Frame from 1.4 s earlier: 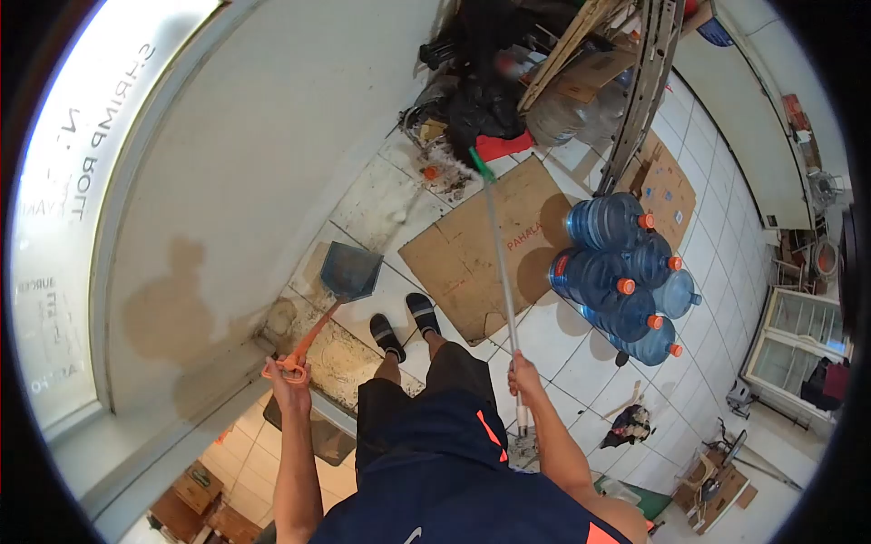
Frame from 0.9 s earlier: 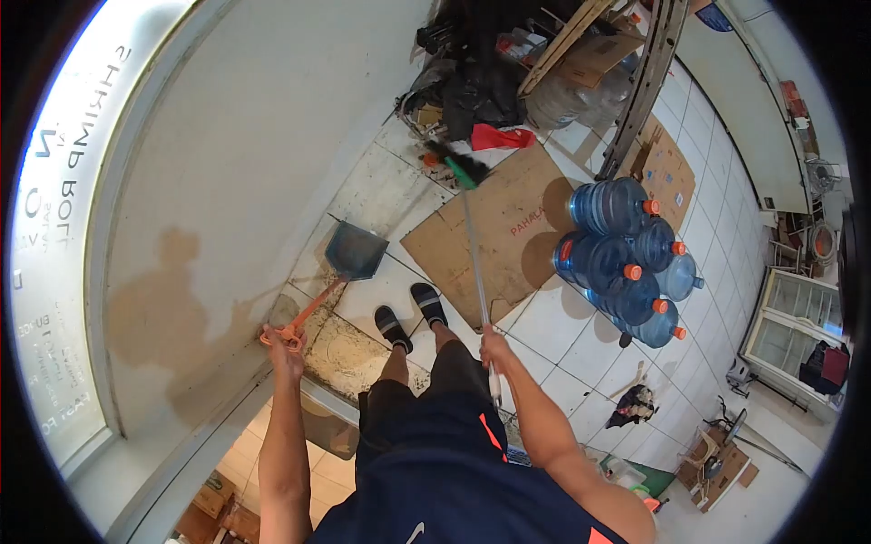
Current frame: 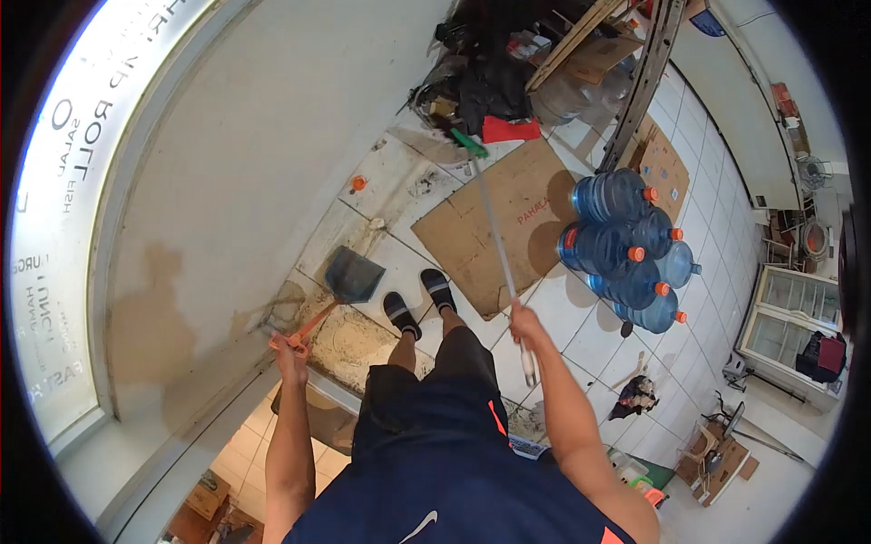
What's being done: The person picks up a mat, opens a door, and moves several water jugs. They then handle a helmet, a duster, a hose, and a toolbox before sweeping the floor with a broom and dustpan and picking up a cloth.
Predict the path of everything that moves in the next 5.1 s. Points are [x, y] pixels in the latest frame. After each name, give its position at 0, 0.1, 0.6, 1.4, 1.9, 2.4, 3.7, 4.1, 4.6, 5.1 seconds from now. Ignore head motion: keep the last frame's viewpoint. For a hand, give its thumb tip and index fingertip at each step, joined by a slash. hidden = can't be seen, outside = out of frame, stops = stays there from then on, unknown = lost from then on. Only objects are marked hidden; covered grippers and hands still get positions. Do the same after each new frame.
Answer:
broom with green head and metal handle: [498, 242] [501, 237] [500, 254] [442, 191] [442, 210] [463, 194] [603, 181] [583, 75] [467, 33] [470, 37]
black cloth with red lining: [487, 27] [487, 27] [487, 27] [487, 27] [487, 27] [487, 27] [487, 27] [487, 27] [487, 27] [506, 21]
orange bottle cap: [358, 184] [358, 184] [358, 184] [358, 184] [334, 235] [349, 242] stops
left hand: [273, 333]/[289, 336] [273, 333]/[289, 335] [275, 339]/[290, 341] [274, 334]/[289, 337] [276, 332]/[289, 335] [276, 331]/[289, 334] [253, 300]/[245, 303] [378, 221]/[364, 231] [406, 184]/[403, 191] [407, 270]/[400, 269]
right hand: [513, 298]/[511, 319] [512, 289]/[508, 311] [516, 315]/[515, 336] [475, 233]/[485, 244] [489, 271]/[498, 279] [491, 243]/[495, 264] [644, 161]/[635, 161] [594, 40]/[584, 46] [446, 11]/[442, 18] outside/[510, 2]

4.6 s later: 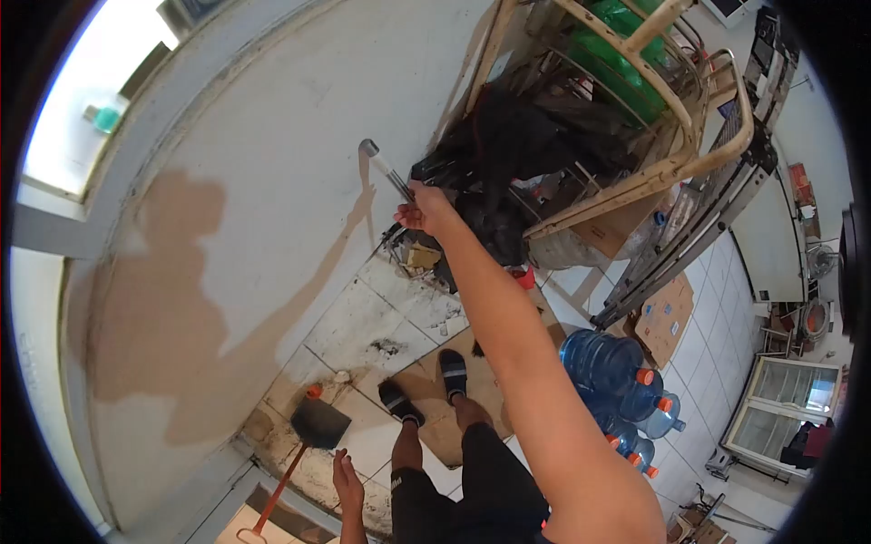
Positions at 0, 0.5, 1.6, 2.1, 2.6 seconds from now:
black cloth with red lining: [514, 140] [511, 136] [525, 237] [452, 288] [276, 299]
left hand: [344, 461]/[345, 453] [354, 497]/[349, 489] [542, 300]/[515, 277] [484, 318]/[473, 286] outside/[53, 320]
right hand: [411, 183]/[405, 196] [520, 124]/[516, 141] [547, 341]/[557, 322] [579, 339]/[580, 328] [500, 289]/[530, 228]

